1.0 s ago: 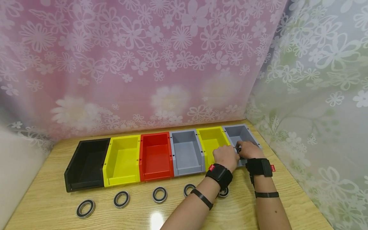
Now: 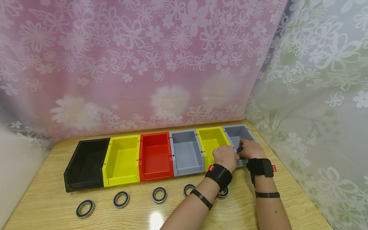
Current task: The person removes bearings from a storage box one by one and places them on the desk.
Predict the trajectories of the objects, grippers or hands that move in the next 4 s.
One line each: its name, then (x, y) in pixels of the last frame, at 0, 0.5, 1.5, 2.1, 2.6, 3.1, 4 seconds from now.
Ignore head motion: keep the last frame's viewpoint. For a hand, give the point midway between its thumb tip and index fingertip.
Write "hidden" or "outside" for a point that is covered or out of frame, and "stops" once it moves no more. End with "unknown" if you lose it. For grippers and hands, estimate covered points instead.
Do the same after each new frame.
black and silver ring bearing: (240, 149) (241, 147) (246, 141) (247, 160) (242, 179) (243, 184) (242, 185)
right hand: (242, 151) (242, 147) (243, 141) (243, 160) (241, 180) (243, 185) (244, 185)

